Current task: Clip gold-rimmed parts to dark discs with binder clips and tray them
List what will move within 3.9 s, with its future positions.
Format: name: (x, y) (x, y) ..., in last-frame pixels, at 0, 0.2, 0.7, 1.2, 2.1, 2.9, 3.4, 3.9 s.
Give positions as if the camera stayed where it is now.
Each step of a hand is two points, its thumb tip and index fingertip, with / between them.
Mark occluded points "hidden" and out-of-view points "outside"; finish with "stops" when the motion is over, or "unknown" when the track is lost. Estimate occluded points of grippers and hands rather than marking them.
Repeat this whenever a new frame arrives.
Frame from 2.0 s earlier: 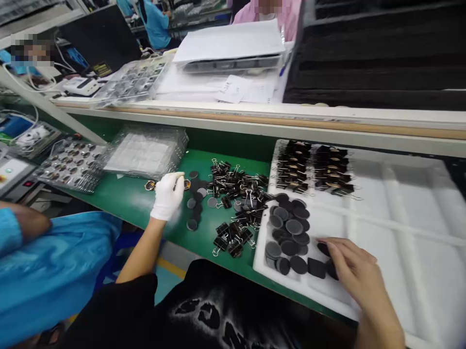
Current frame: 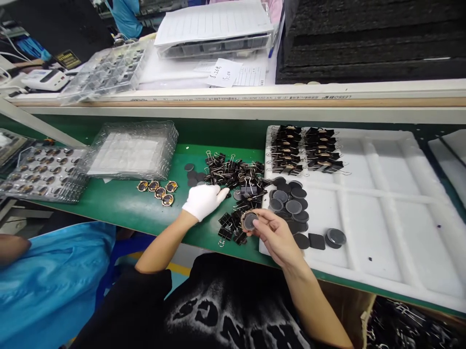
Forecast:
dark round disc: (250, 221) (251, 217) (254, 236) (268, 210) (269, 215) (249, 224) (249, 225) (258, 222)
gold-rimmed watch case: (248, 221) (250, 218) (253, 233) (266, 211) (269, 215) (249, 220) (249, 222) (259, 219)
black binder clip: hidden (226, 195) (235, 223) (246, 223) (263, 225) (253, 231) (259, 229) (264, 227)
black binder clip: hidden hidden hidden hidden (212, 182) (232, 211) (248, 206) (248, 213)
left hand: (225, 188)/(213, 198) (225, 192)/(215, 206) (242, 225)/(228, 224) (239, 226)/(223, 232) (211, 180)/(202, 189) (237, 218)/(229, 207) (232, 208)/(235, 194) (243, 210)/(249, 202)
right hand: (252, 218)/(247, 213) (253, 216)/(250, 212) (253, 234)/(251, 226) (268, 208)/(266, 206) (271, 211)/(267, 210) (247, 225)/(247, 216) (251, 224)/(250, 215) (251, 224)/(254, 206)

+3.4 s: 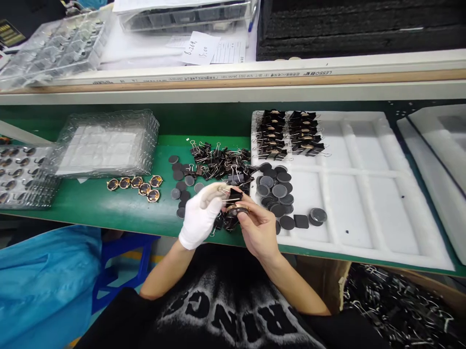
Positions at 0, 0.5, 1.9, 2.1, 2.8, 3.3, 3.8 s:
dark round disc: (236, 213) (246, 209) (320, 154) (318, 155) (305, 160) stops
gold-rimmed watch case: (236, 210) (246, 206) (321, 150) (318, 153) (305, 157) stops
black binder clip: (246, 216) (251, 214) (330, 154) (327, 155) (314, 158) stops
black binder clip: (234, 195) (234, 202) (308, 151) (307, 152) (297, 158) stops
dark rounded-square pad: (301, 221) (301, 221) (301, 221) (301, 221) (301, 221) (304, 225) (283, 205)
gold-rimmed watch case: hidden hidden hidden hidden hidden (123, 197) (160, 198)
left hand: (218, 198)/(221, 183) (229, 199)/(235, 190) (284, 160)/(283, 152) (259, 173)/(261, 166) (188, 178)/(191, 168) (132, 193)/(124, 194) (165, 197)/(155, 191)
right hand: (238, 212)/(237, 203) (238, 212)/(240, 194) (313, 155)/(311, 148) (315, 157)/(313, 154) (308, 179)/(306, 170) (305, 226)/(302, 220) (278, 209)/(289, 201)

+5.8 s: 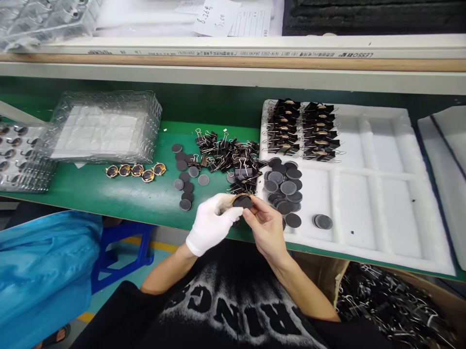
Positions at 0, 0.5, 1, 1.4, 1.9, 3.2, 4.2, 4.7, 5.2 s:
dark rounded-square pad: (242, 203) (244, 207) (246, 206) (254, 204) (250, 199) (239, 197) (251, 197) (263, 155) (381, 23)
gold-rimmed watch case: (241, 199) (243, 204) (244, 203) (252, 205) (248, 199) (237, 197) (244, 206) (226, 198) (217, 197)
black binder clip: hidden hidden hidden (209, 160) (224, 179) (217, 184) hidden hidden hidden
left hand: (241, 209)/(240, 200) (242, 212)/(243, 205) (243, 210)/(245, 205) (211, 164)/(208, 158) (216, 173)/(207, 182) (220, 181)/(216, 170) (240, 201)/(244, 183) (225, 185)/(229, 176) (215, 187)/(220, 178)
right hand: (243, 209)/(241, 197) (242, 211)/(238, 203) (244, 212)/(243, 201) (253, 205)/(253, 196) (252, 199)/(246, 190) (240, 199)/(239, 189) (264, 198)/(243, 188) (275, 158)/(258, 138) (354, 54)/(402, 1)

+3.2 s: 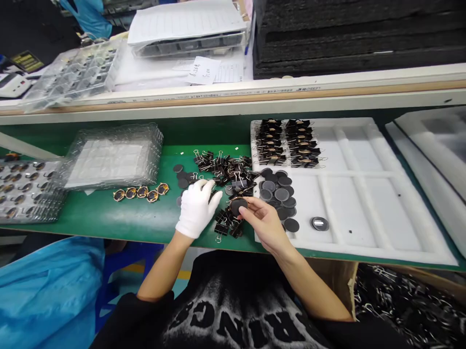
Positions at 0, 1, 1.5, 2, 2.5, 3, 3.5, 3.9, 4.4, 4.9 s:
dark rounded-square pad: (238, 207) (248, 205) (251, 168) (322, 68) stops
gold-rimmed watch case: (237, 207) (243, 214) (227, 209) (219, 208) (268, 218) (294, 214) (285, 212) (275, 210) (276, 219) (252, 210)
dark round disc: hidden hidden hidden hidden hidden (271, 189) (286, 214) (275, 213) (279, 218) (252, 212)
black binder clip: hidden hidden hidden hidden hidden hidden hidden hidden (237, 177) (242, 190)
left hand: (220, 194)/(216, 184) (240, 211)/(242, 194) (224, 197)/(228, 189) (216, 198)/(220, 191) (265, 210)/(266, 210) (268, 200)/(267, 194) (281, 207)/(278, 209) (265, 210)/(264, 204) (246, 179)/(233, 174) (234, 176)/(228, 187)
right hand: (239, 208)/(237, 199) (259, 204)/(240, 197) (259, 169)/(245, 155) (308, 89)/(331, 56) (272, 228)/(264, 215) (300, 217)/(293, 211) (290, 216)/(286, 206) (274, 215)/(272, 209) (277, 217)/(276, 209) (252, 215)/(254, 205)

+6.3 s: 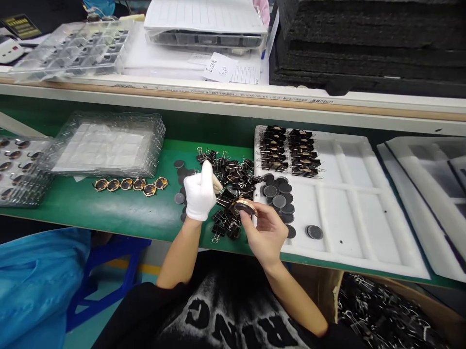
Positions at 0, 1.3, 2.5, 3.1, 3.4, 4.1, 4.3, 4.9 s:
gold-rimmed watch case: (245, 206) (243, 200) (256, 211) (278, 217) (286, 216) (269, 206) (268, 205) (274, 214)
dark round disc: (244, 208) (243, 202) (255, 212) (277, 218) (285, 218) (269, 207) (268, 207) (273, 216)
black binder clip: (228, 200) (233, 197) (244, 208) (270, 225) (279, 225) (270, 219) (268, 217) (275, 227)
black binder clip: hidden hidden hidden hidden (262, 174) (252, 187) (251, 203) (254, 207)
left hand: (209, 162)/(223, 189) (231, 169)/(230, 180) (239, 194)/(242, 198) (252, 188)/(249, 183) (264, 178)/(256, 177) (267, 186)/(256, 181) (245, 181)/(251, 189) (248, 213)/(234, 217)
right hand: (242, 211)/(247, 205) (240, 204)/(244, 199) (261, 214)/(256, 203) (279, 214)/(275, 212) (288, 215)/(285, 214) (271, 204)/(261, 200) (269, 203)/(264, 200) (273, 210)/(266, 206)

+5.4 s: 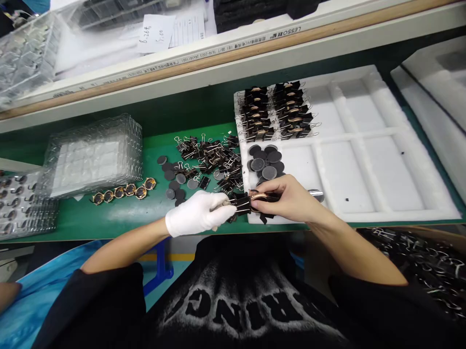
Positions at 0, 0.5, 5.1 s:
gold-rimmed watch case: (258, 196) (262, 197) (300, 87)
dark round disc: (258, 200) (261, 201) (301, 92)
black binder clip: (271, 198) (274, 199) (310, 86)
black binder clip: (242, 203) (244, 205) (292, 91)
glossy dark round disc: (316, 195) (316, 195) (307, 188)
left hand: (233, 209)/(221, 220) (235, 208)/(224, 222) (166, 208)/(159, 198)
right hand: (249, 205)/(251, 206) (254, 208)/(258, 214) (289, 198)/(292, 175)

